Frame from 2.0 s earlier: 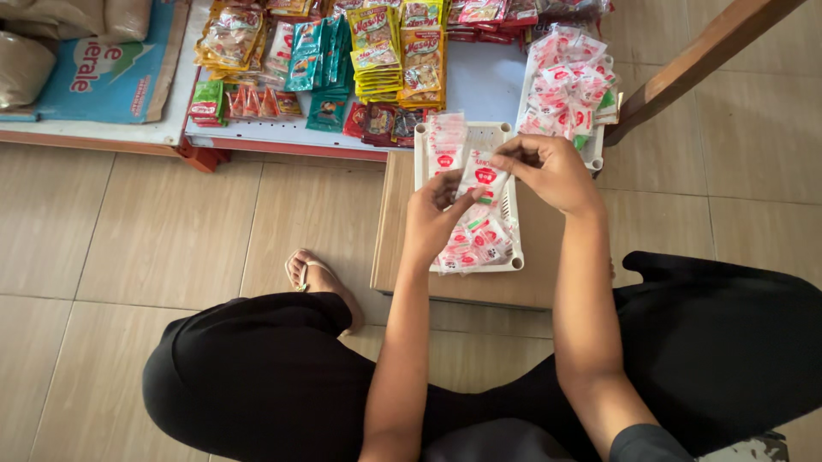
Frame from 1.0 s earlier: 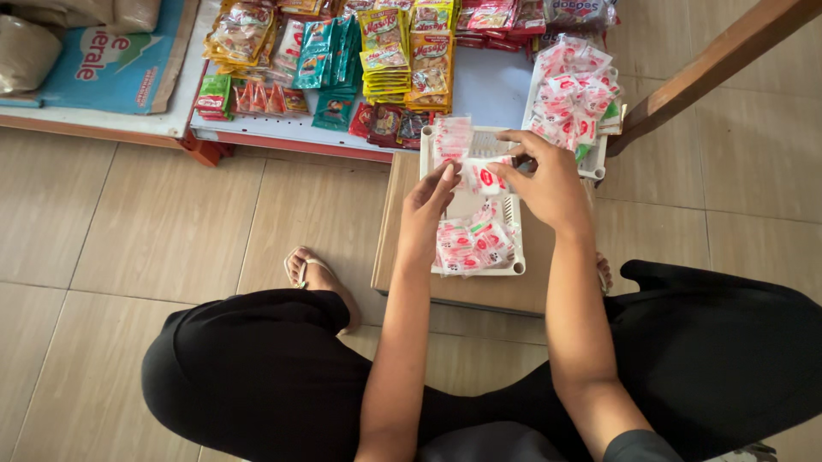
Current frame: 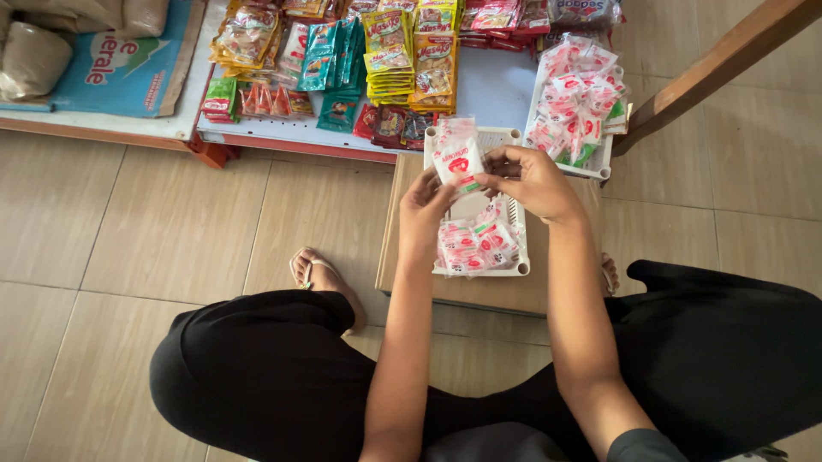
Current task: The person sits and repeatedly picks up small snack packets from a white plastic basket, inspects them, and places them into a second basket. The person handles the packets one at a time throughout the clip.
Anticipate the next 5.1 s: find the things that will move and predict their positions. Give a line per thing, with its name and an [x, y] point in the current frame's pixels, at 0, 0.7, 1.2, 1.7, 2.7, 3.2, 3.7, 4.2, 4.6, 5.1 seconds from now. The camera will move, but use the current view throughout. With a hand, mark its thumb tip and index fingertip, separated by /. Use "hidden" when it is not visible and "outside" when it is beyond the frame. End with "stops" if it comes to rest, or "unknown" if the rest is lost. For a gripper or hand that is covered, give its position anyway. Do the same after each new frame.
left hand: [454, 181]/[449, 165] [408, 172]/[419, 171] [432, 194]/[424, 179] [440, 211]/[431, 180] [439, 212]/[434, 184] [437, 211]/[434, 184] [438, 211]/[432, 184] [436, 208]/[419, 180] stops
right hand: [479, 181]/[480, 170] [482, 169]/[483, 170] [455, 183]/[479, 171] [454, 179]/[483, 155] [454, 179]/[484, 162] [451, 183]/[487, 155] [453, 183]/[487, 152] [466, 183]/[485, 162] [467, 181]/[478, 163] [467, 180]/[477, 166]

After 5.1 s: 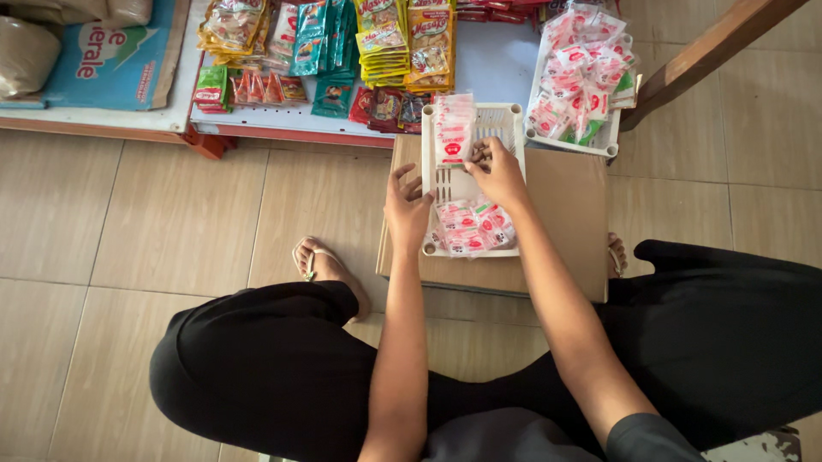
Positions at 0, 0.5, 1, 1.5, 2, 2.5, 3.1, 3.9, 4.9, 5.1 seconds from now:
white and red seasoning sachet: hidden hidden [490, 203] [487, 206] [518, 197] [511, 159] [463, 154] [444, 148] [488, 129] [467, 143]
white and red seasoning sachet: hidden hidden hidden hidden hidden [477, 173] [446, 159] [434, 145] [407, 148] [402, 150]
left hand: [432, 194]/[410, 167] [415, 163]/[407, 149] [436, 157]/[437, 142] [444, 163]/[445, 152] [454, 170]/[451, 156] [490, 183]/[483, 164] [423, 154]/[445, 151] [433, 152]/[435, 138] [397, 156]/[402, 147] [388, 156]/[394, 149]
right hand: [467, 165]/[476, 150] [499, 169]/[501, 153] [491, 208]/[499, 186] [488, 213]/[495, 190] [519, 189]/[524, 164] [515, 156]/[512, 133] [469, 192]/[458, 172] [436, 173]/[448, 137] [496, 140]/[505, 123] [479, 153]/[488, 142]

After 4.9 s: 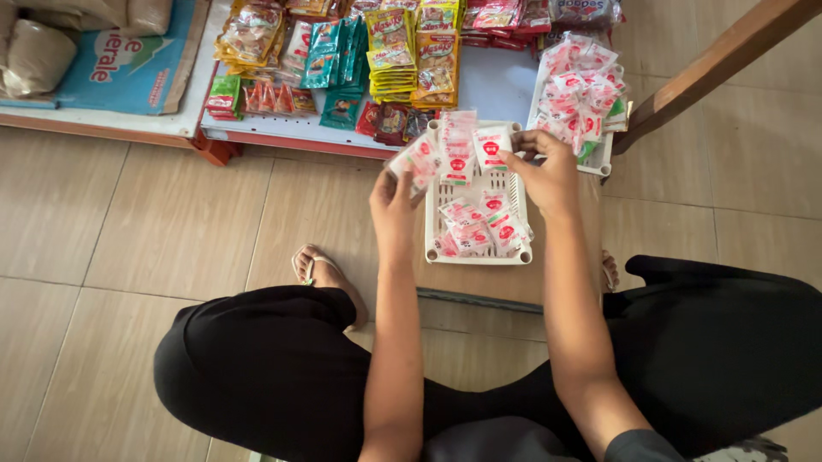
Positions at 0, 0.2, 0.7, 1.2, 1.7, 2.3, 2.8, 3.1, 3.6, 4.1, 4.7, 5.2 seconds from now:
white and red seasoning sachet: [492, 148] [470, 160] [462, 169] [464, 168] [461, 167] [461, 167] [461, 170] [465, 168] [460, 167] stops
white and red seasoning sachet: [415, 163] [410, 165] [427, 176] [448, 200] stops
left hand: [405, 170]/[410, 162] [396, 170]/[401, 163] [414, 182]/[419, 176] [439, 200]/[428, 209] [440, 202]/[430, 202] stops
right hand: [500, 158]/[509, 143] [482, 170]/[491, 160] [465, 184]/[483, 168] [467, 187]/[487, 157] [455, 181]/[484, 156] [458, 183]/[483, 155] [456, 183]/[482, 160] [460, 182]/[484, 165] [462, 182]/[488, 144] [460, 181]/[467, 130] [463, 184]/[474, 135] [465, 185]/[456, 140]

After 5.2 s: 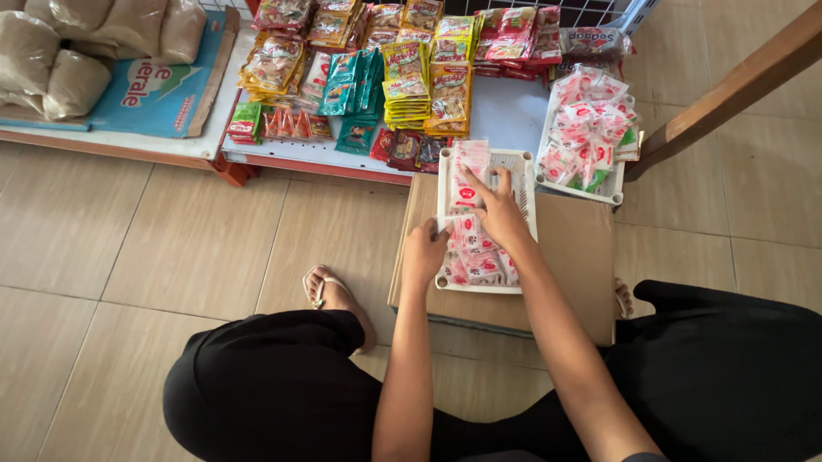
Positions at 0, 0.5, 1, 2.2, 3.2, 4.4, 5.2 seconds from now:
white and red seasoning sachet: [460, 228] [457, 229] [434, 188] [416, 177] [435, 191] [439, 195] [443, 195]
white and red seasoning sachet: hidden hidden [477, 236] [474, 241] [506, 197] stops
white and red seasoning sachet: hidden hidden hidden [473, 266] [475, 253] [516, 193] hidden
white and red seasoning sachet: hidden hidden hidden hidden hidden [531, 247] [526, 198]
left hand: [451, 227]/[442, 229] [447, 228]/[438, 225] [427, 202]/[428, 194] [409, 199]/[412, 194] [426, 210]/[427, 205] [431, 212]/[431, 207] [434, 212]/[434, 208]
right hand: [474, 212]/[466, 168] [473, 212]/[479, 166] [502, 182]/[507, 157] [469, 249]/[473, 217] [479, 268]/[466, 229] [528, 191]/[535, 179] [533, 182]/[539, 171]

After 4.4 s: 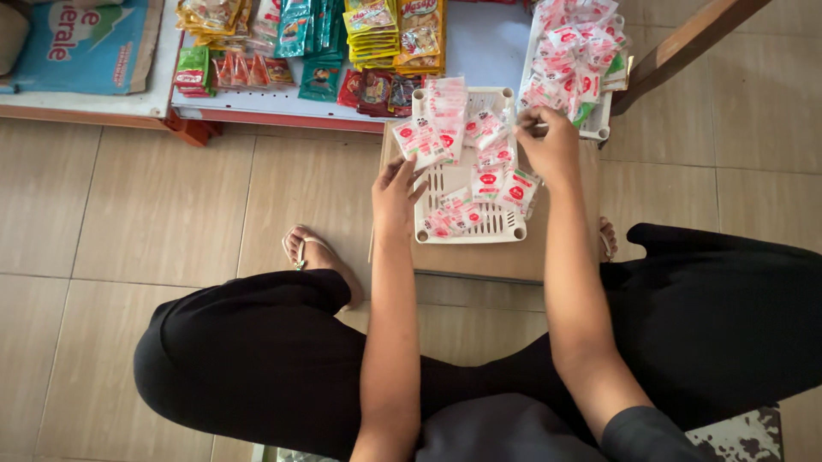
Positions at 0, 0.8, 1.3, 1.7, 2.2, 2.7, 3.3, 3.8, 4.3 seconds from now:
white and red seasoning sachet: [518, 193] [510, 136] [486, 116] [486, 116] [486, 116] [486, 116] [486, 116] [486, 116] hidden
white and red seasoning sachet: [487, 182] [487, 182] [486, 180] [488, 180] [491, 158] [494, 141] [494, 141] hidden hidden
white and red seasoning sachet: [462, 208] [462, 208] [462, 208] [462, 208] [462, 208] [462, 208] [462, 205] [489, 157] [499, 104]
right hand: [513, 132]/[521, 119] [519, 122]/[524, 108] [492, 206]/[490, 179] [496, 202]/[491, 177] [494, 181]/[492, 168] [474, 188]/[464, 163] [471, 213]/[462, 183] [495, 154]/[498, 132] [493, 149]/[488, 127]

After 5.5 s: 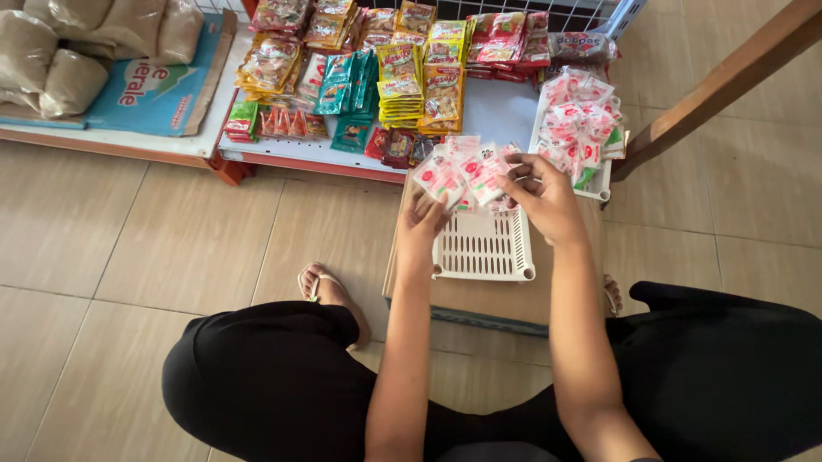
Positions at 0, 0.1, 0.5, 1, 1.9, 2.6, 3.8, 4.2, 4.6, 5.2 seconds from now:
white and red seasoning sachet: [438, 180] [442, 181] [443, 182] [428, 194] [447, 195] [451, 199] [446, 199] [412, 188] [418, 194] [421, 195]
white and red seasoning sachet: [483, 175] [482, 172] [456, 177] [439, 194] [480, 184] [469, 199] [465, 207] [487, 175] [464, 203] [465, 199]
left hand: [442, 200]/[434, 186] [448, 201]/[439, 185] [447, 200]/[450, 195] [441, 201]/[438, 188] [446, 197]/[453, 192] [461, 209]/[455, 195] [453, 206]/[450, 206] [404, 197]/[413, 195] [404, 203]/[414, 197] [408, 206]/[417, 199]
right hand: [501, 182]/[507, 167] [497, 180]/[501, 167] [461, 198]/[467, 189] [454, 207]/[454, 188] [497, 182]/[510, 175] [486, 191]/[498, 182] [479, 194]/[484, 206] [508, 176]/[508, 179] [477, 197]/[478, 201] [464, 216]/[484, 176]

